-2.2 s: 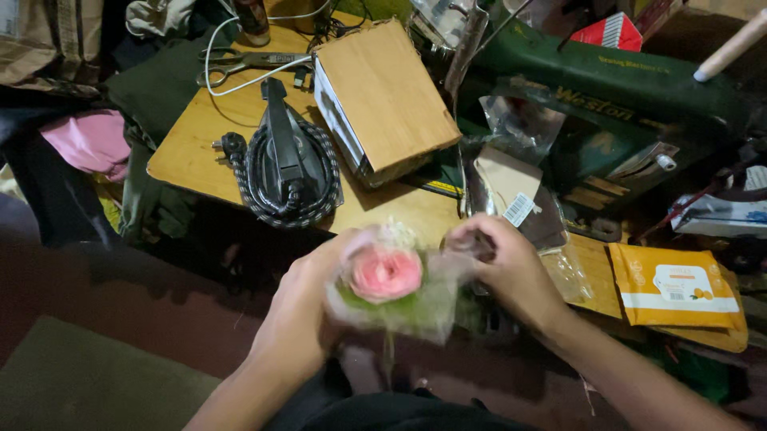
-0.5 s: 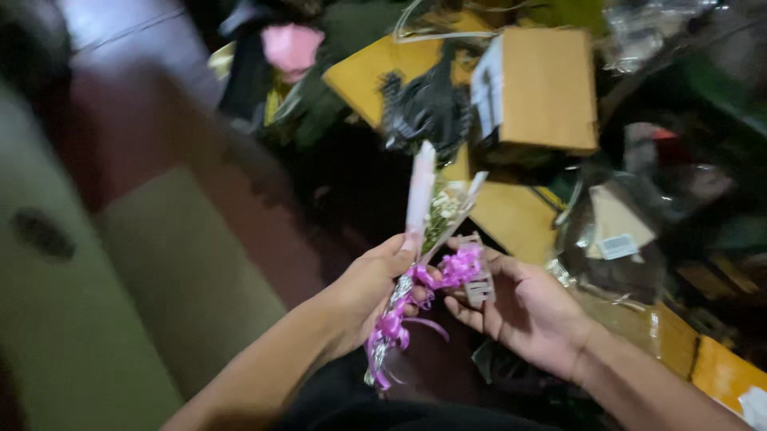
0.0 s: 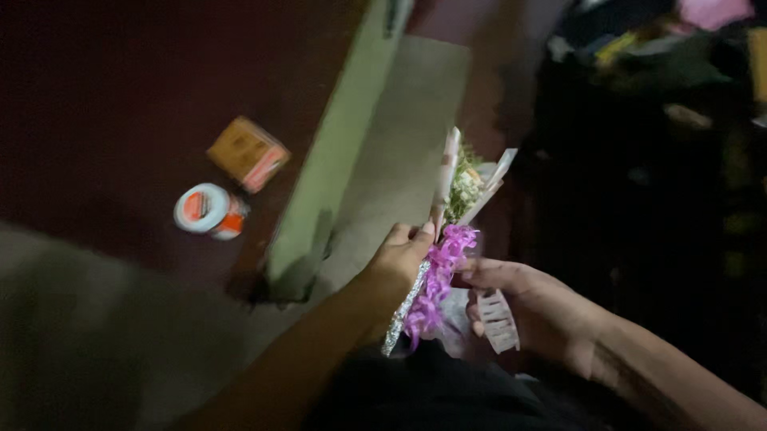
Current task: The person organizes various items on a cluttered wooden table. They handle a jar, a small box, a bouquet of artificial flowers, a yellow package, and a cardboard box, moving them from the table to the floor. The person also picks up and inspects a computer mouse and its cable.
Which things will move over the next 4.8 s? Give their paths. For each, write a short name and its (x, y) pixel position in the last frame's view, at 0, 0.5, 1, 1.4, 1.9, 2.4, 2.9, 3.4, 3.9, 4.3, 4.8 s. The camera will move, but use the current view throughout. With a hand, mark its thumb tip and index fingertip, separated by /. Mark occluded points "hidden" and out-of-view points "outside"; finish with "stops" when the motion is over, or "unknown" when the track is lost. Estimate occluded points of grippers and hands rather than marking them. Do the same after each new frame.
small flower bouquet with purple ribbon: (446, 239) (167, 279) (66, 279) (185, 200) (131, 194) (131, 194) (131, 194) (131, 194) hidden hidden hidden
pale claw hair clip: (497, 320) (316, 323) (240, 274) (286, 215) (266, 214) (224, 214) (183, 194) (183, 194) hidden hidden hidden
left hand: (428, 224)/(438, 237) (248, 268)/(260, 258) (76, 271)/(110, 264) (33, 235)/(71, 235) (62, 156)/(94, 167) (81, 149)/(104, 163) (143, 251)/(148, 251) outside outside outside outside
right hand: (465, 271)/(450, 283) (246, 289)/(264, 308) (207, 307)/(190, 281) (272, 236)/(272, 230) (246, 231)/(255, 219) (205, 258)/(212, 239) (165, 320)/(189, 309) outside outside outside outside

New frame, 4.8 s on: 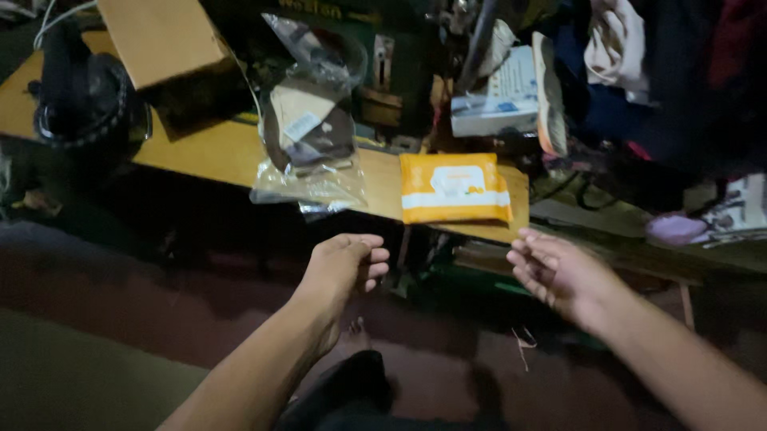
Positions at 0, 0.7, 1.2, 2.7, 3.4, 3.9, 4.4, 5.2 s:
yellow wet wipes pack: (454, 188) (462, 163) (486, 143) (494, 145) (474, 109) (424, 132) (428, 176) (372, 280)
clear plastic bag of face masks: (307, 144) (307, 144) (307, 144) (363, 156) (392, 188) (388, 173) (397, 193) (389, 316)
left hand: (364, 243)/(380, 241) (404, 179)/(394, 186) (458, 170)/(456, 172) (342, 152)/(345, 184) (383, 204)/(373, 197) (377, 167)/(369, 155) (393, 198)/(366, 173) (265, 299)/(274, 290)
right hand: (531, 240)/(521, 231) (514, 195)/(501, 200) (519, 153)/(496, 160) (516, 151)/(494, 166) (498, 131)/(468, 138) (444, 166)/(438, 163) (435, 166)/(423, 140) (377, 230)/(364, 231)

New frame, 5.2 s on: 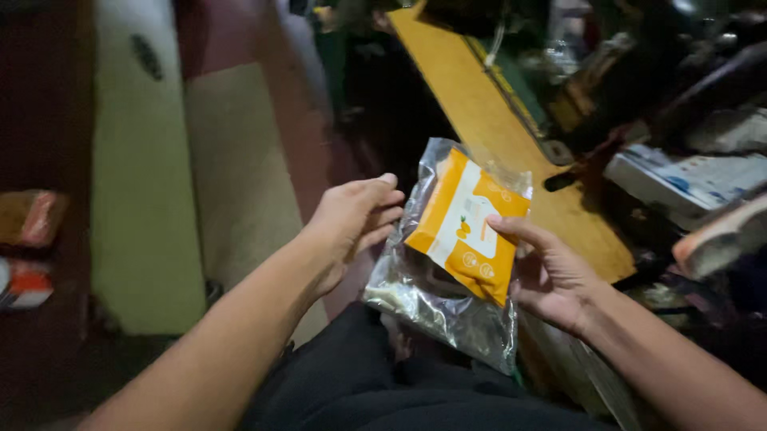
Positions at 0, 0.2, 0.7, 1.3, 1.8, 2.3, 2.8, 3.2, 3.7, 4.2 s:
yellow wet wipes pack: (470, 227) (381, 235) (122, 236) outside outside outside outside outside outside hidden
clear plastic bag of face masks: (441, 275) (371, 283) (151, 284) outside outside outside outside outside outside hidden
left hand: (386, 181)/(392, 187) (250, 195)/(275, 211) outside outside outside outside outside outside outside (62, 288)/(102, 287)
right hand: (496, 221)/(481, 220) (427, 222)/(425, 222) (226, 209)/(250, 222) outside outside outside/(7, 222) outside outside outside (60, 391)/(109, 372)

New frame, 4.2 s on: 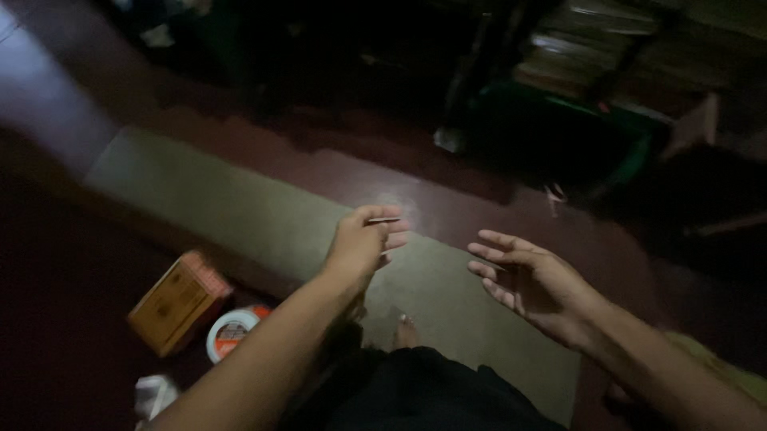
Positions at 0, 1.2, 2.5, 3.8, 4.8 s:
left hand: (385, 229)/(399, 213) outside outside outside outside
right hand: (493, 248)/(480, 237) outside/(525, 0) outside outside outside

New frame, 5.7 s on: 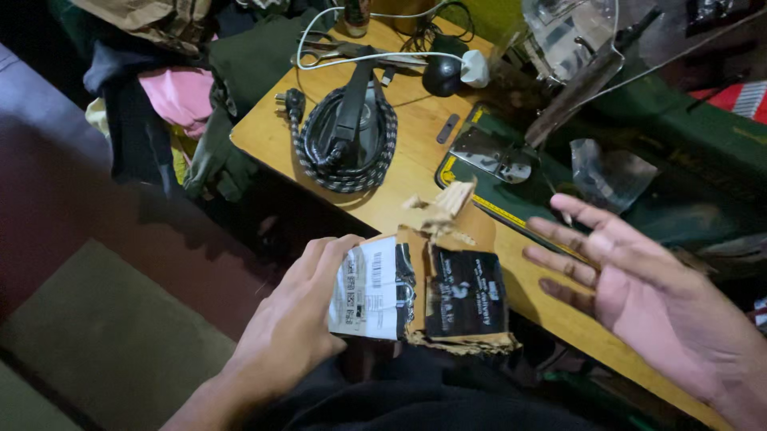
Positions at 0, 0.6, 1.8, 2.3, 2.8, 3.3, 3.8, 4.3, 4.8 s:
torn cardboard shipping box: (419, 287) (404, 283) (458, 302) (575, 345) (646, 371) (660, 392) (661, 408) (648, 415) (621, 381)
light blue product box: hidden hidden hidden (634, 303) (694, 350) (687, 398) (692, 422) (680, 410) (650, 394)
left hand: (341, 341)/(362, 240) (343, 337)/(355, 239) (365, 380)/(384, 252) (343, 282)/(342, 296) (704, 340)/(587, 308) (606, 348)/(553, 310) (612, 327)/(590, 320) (595, 403)/(541, 390) (611, 380)/(584, 377)
right hand: (599, 238)/(565, 208) (495, 271)/(489, 237) (511, 365)/(545, 327) (699, 367)/(705, 362) outside outside outside outside (737, 426)/(709, 364)

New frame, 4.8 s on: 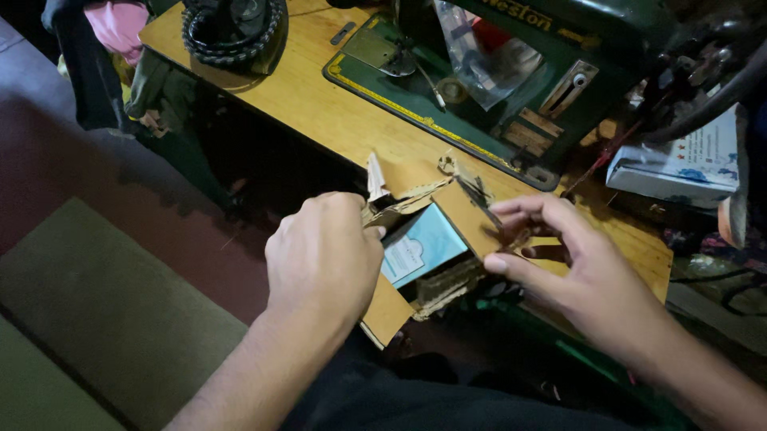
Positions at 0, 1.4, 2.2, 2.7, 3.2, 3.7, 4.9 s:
torn cardboard shipping box: (419, 251) (424, 252) (424, 243) (412, 247) (404, 250) (389, 236) (398, 247)
light blue product box: (419, 247) (416, 251) (418, 242) (417, 245) (407, 240) (599, 162) (515, 187)
left hand: (378, 228)/(361, 230) (362, 226)/(353, 226) (368, 225)/(353, 221) (383, 224)/(356, 227) (375, 223)/(346, 224) (337, 222)/(317, 217) (357, 235)/(333, 238)
right hand: (492, 274)/(490, 227) (468, 257)/(481, 230) (498, 211)/(508, 207) (459, 258)/(472, 238) (400, 257)/(423, 207) (678, 192)/(662, 200) (372, 276)/(394, 257)

